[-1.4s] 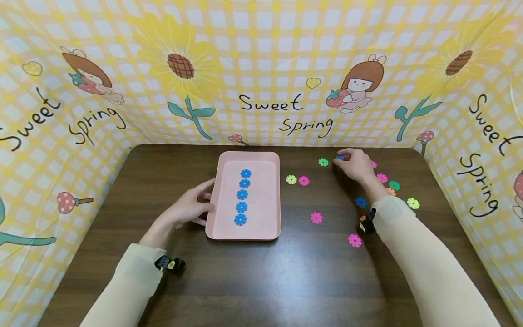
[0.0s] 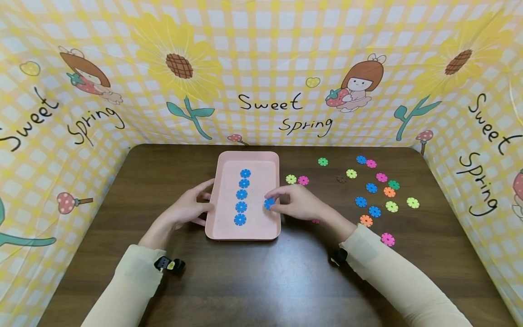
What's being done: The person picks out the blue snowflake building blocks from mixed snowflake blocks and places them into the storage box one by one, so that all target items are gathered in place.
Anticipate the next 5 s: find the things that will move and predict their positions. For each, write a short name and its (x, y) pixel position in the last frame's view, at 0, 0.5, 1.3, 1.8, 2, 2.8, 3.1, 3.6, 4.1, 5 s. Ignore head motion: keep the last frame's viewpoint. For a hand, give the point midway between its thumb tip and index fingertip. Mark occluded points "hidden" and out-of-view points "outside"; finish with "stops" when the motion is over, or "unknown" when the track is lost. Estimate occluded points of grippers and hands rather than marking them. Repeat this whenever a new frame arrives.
blue snowflake block: (269, 203) (266, 218) stops
blue snowflake block: (360, 202) (360, 202) (360, 202) (360, 202) (360, 202) (360, 202) (361, 202) (362, 202) (357, 200) (314, 199)
right hand: (260, 203) (254, 219) (265, 206) (298, 193) (318, 190) (348, 197) (348, 202) (350, 202) (349, 196) (305, 198)

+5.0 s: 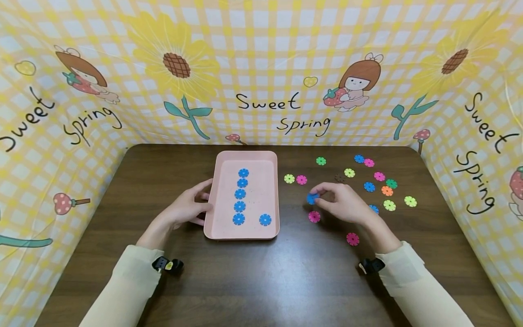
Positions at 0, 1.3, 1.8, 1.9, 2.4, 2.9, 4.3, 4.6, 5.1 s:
blue snowflake block: (312, 198) (264, 206) stops
right hand: (303, 198) (256, 205) (257, 202) (259, 201) (274, 189) (311, 179) (358, 186) (358, 188) (353, 184)

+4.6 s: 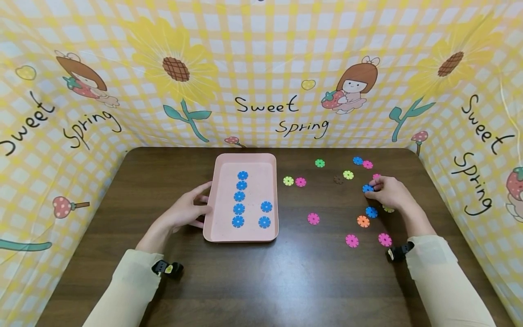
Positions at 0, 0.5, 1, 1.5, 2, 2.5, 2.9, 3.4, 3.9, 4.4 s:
blue snowflake block: (368, 189) (362, 189) (346, 189) (322, 190) (291, 193) (271, 190) (265, 195) stops
right hand: (357, 190) (352, 186) (336, 186) (312, 189) (281, 191) (262, 190) (254, 195) (260, 188) (283, 184) (319, 185)

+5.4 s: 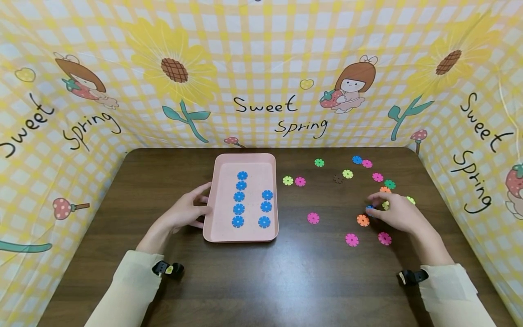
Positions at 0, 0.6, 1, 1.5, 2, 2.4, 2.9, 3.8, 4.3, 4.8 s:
blue snowflake block: (370, 209) (371, 211) (372, 212) (372, 210) (361, 202) (342, 194) (306, 185) (265, 182) stops
right hand: (355, 204) (358, 211) (360, 212) (360, 206) (350, 199) (332, 192) (295, 184) (256, 182) (254, 183) (260, 176)

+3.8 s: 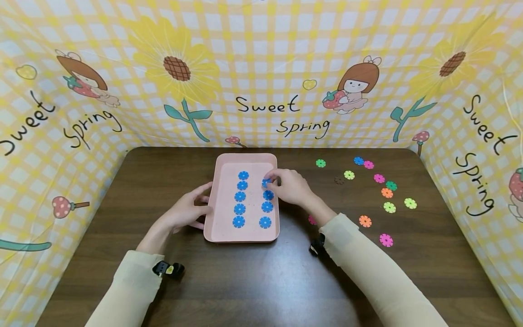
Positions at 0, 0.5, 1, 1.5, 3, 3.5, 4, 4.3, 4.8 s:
blue snowflake block: (359, 161) (359, 161) (359, 161) (359, 161) (359, 160) (360, 160) (360, 158) (354, 161) (329, 163)
right hand: (257, 182) (255, 183) (262, 177) (288, 167) (350, 160) (349, 161) (348, 158) (345, 158) (321, 160)

